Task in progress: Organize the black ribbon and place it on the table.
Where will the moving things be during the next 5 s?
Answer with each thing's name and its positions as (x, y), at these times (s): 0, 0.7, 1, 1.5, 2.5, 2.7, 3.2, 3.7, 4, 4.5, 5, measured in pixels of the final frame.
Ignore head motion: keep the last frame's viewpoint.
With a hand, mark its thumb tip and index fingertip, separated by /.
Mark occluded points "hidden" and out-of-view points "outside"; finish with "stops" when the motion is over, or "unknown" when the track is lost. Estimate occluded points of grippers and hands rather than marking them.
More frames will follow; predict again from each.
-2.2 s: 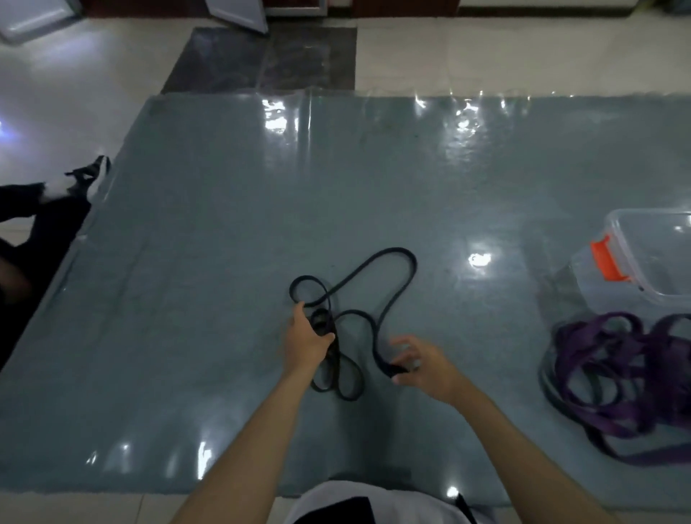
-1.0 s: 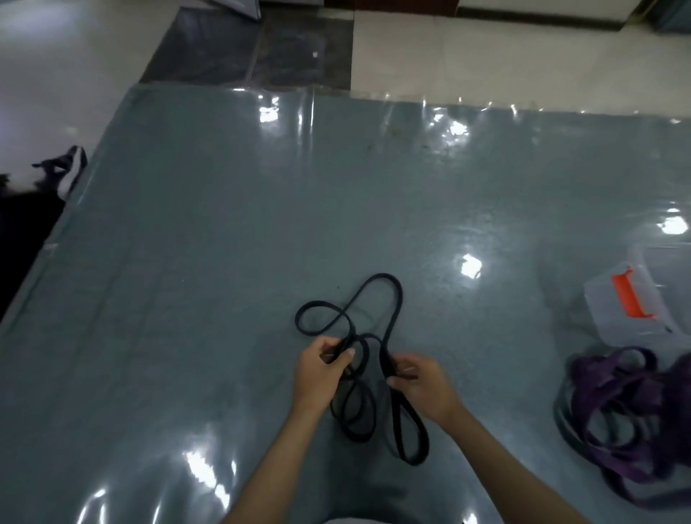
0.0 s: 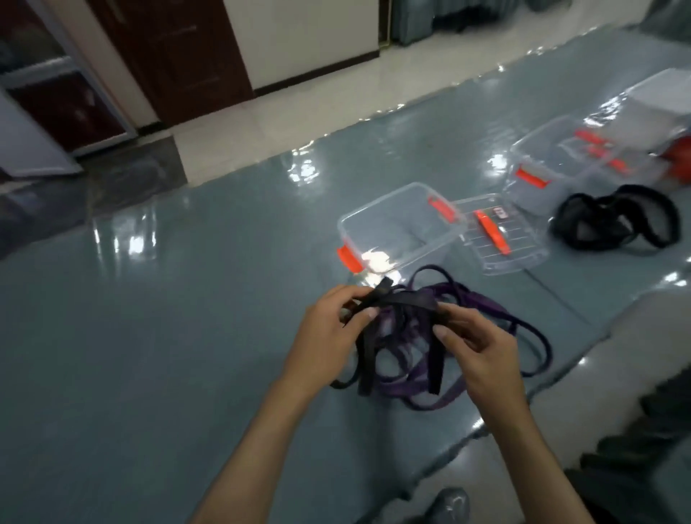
black ribbon: (391, 319) (655, 219) (677, 184) outside (613, 201) (601, 210) stops
clear box with orange latches: (556, 162) (556, 162) (556, 162) (556, 162) (556, 162) (556, 162) (561, 154) (559, 146) stops
clear lid with orange handle: (497, 232) (497, 232) (497, 232) (497, 232) (497, 232) (497, 232) (497, 232) (497, 232) (496, 222) (480, 241) (482, 233)
left hand: (373, 309)/(378, 297) (641, 203)/(653, 191) (669, 175)/(666, 167) (690, 136)/(688, 130) (610, 197)/(601, 191) (599, 204)/(583, 195) (576, 182)/(563, 177) (559, 168)/(545, 160) (542, 203)/(532, 200) (495, 231)/(492, 233) (493, 222)/(490, 229)
right hand: (435, 331)/(436, 309) outside outside outside (650, 196)/(640, 192) (638, 203)/(619, 201) (623, 137)/(616, 136) (613, 140)/(606, 136) (629, 132)/(629, 123) (591, 177)/(576, 157) (574, 165)/(565, 162)

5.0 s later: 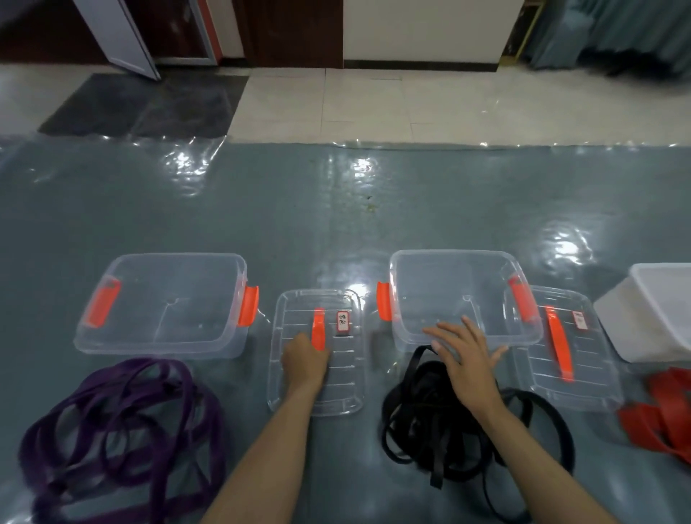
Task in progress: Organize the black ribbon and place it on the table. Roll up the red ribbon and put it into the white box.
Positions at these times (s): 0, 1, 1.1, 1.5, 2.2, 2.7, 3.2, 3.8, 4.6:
clear lid with orange handle: (561, 346) (564, 343) (560, 342) (554, 341) (564, 340) (561, 341) (578, 348) stops
red ribbon: (661, 413) (661, 413) (661, 413) (661, 413) (661, 413) (661, 413) (661, 413) outside outside
left hand: (324, 346)/(315, 352) (458, 369)/(474, 335) (473, 366)/(485, 326) (463, 361)/(479, 337) (454, 360)/(471, 329) (481, 348)/(486, 327) (560, 383)/(571, 369) outside outside
right hand: (434, 340)/(426, 330) (563, 382)/(563, 354) (566, 384)/(571, 360) (562, 366)/(568, 361) (564, 366)/(570, 361) (558, 366)/(565, 361) (641, 412)/(635, 401) outside outside

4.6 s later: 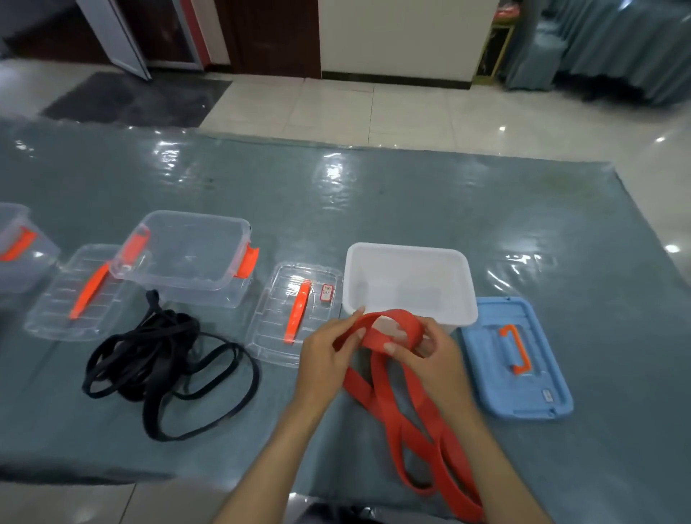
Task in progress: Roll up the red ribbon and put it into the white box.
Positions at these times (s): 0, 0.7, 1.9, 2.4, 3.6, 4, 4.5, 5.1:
red ribbon: (397, 373) (386, 247) (444, 184) (423, 237) (405, 259) (403, 254) (421, 245) (429, 245)
left hand: (361, 331)/(364, 311) (371, 207)/(390, 185) (441, 182)/(486, 100) (439, 252)/(423, 236) (425, 264)/(420, 242) (420, 261)/(423, 225) (428, 264)/(420, 222) (421, 245)/(423, 229)
right hand: (388, 346)/(401, 321) (358, 179)/(403, 118) (552, 93)/(493, 130) (448, 225)/(453, 213) (440, 247)/(411, 260) (428, 248)/(433, 228) (452, 255)/(453, 223) (436, 269)/(459, 234)

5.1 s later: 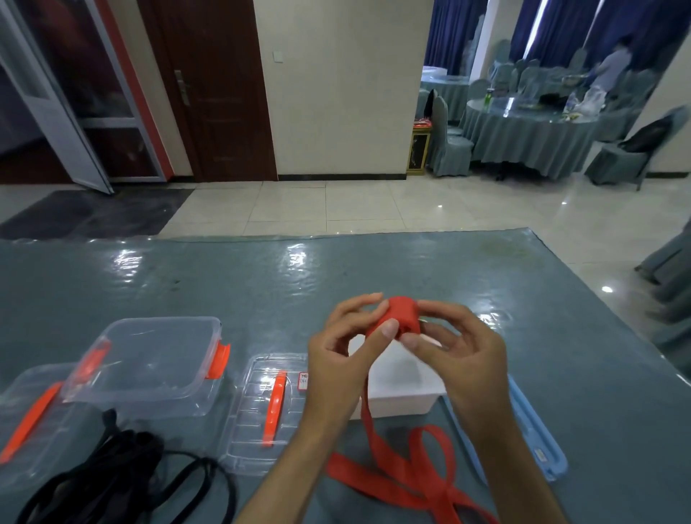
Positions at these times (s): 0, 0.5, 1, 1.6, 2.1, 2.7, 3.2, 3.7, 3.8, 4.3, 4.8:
red ribbon: (395, 319) (379, 311) (378, 306) (383, 264) (390, 216) (403, 180) (388, 214) (392, 229) (398, 228) (384, 246) (402, 242)
left hand: (387, 321)/(386, 307) (373, 325)/(371, 300) (362, 304)/(370, 274) (371, 283)/(368, 256) (378, 234)/(369, 217) (397, 188)/(382, 150) (378, 208)/(363, 194) (389, 224)/(375, 206) (391, 228)/(383, 205) (366, 255)/(365, 246) (401, 253)/(378, 229)
right hand: (404, 341)/(417, 308) (385, 318)/(401, 311) (380, 314)/(395, 307) (391, 279)/(400, 249) (400, 207)/(411, 193) (432, 169)/(442, 174) (404, 214)/(414, 205) (403, 223)/(418, 219) (409, 222)/(420, 205) (399, 241)/(404, 217) (408, 224)/(427, 205)

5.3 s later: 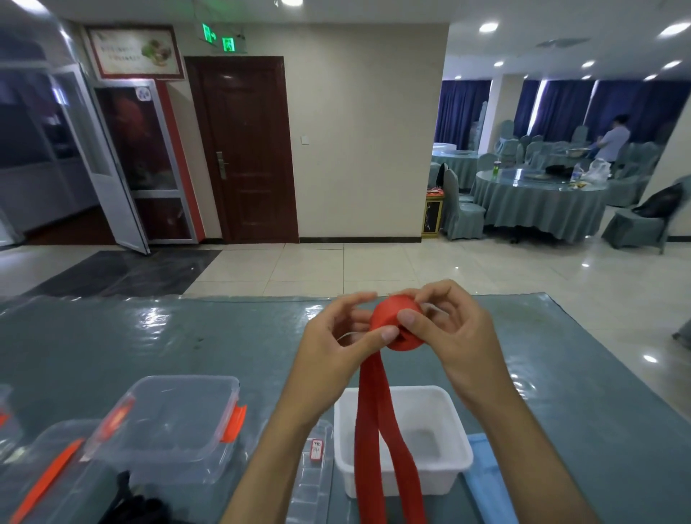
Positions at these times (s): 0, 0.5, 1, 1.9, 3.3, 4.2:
red ribbon: (396, 323) (373, 324) (397, 311) (391, 310) (405, 309) (395, 296)
left hand: (393, 330)/(378, 294) (368, 316)/(351, 286) (397, 305)/(386, 294) (374, 304)/(362, 278) (393, 312)/(371, 274) (386, 280)/(366, 261)
right hand: (400, 315)/(415, 301) (385, 327)/(404, 324) (403, 305)/(424, 299) (401, 301)/(420, 302) (402, 303)/(407, 279) (409, 295)/(407, 253)

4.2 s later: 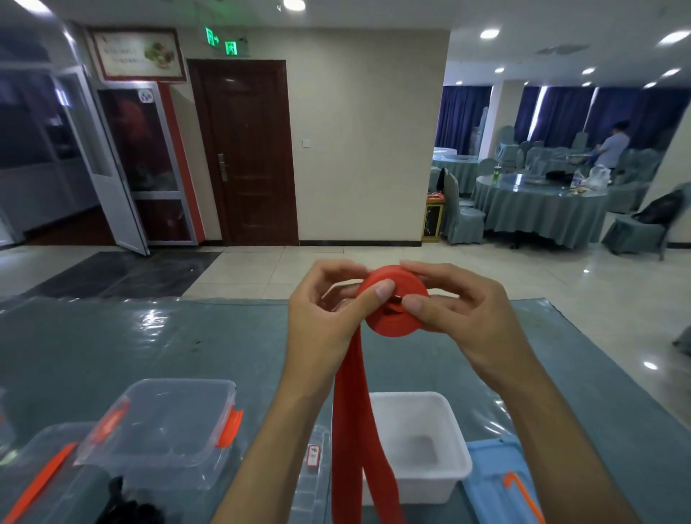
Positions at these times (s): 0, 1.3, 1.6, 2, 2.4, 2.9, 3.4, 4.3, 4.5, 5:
red ribbon: (393, 301) (455, 346) (489, 339) (498, 370) (448, 359) (363, 335) (356, 330) (410, 351) (418, 357) (441, 359)
left hand: (385, 285)/(364, 266) (441, 341)/(425, 317) (462, 341)/(457, 315) (476, 361)/(458, 348) (424, 348)/(413, 328) (342, 339)/(342, 310) (333, 336)/(336, 303) (398, 345)/(383, 316) (408, 348)/(382, 329) (421, 344)/(415, 317)
right hand: (408, 300)/(406, 258) (459, 341)/(476, 325) (506, 338)/(514, 295) (506, 374)/(512, 332) (455, 357)/(458, 309) (367, 338)/(376, 298) (351, 334)/(374, 298) (429, 327)/(423, 317) (433, 344)/(430, 308) (452, 359)/(472, 334)

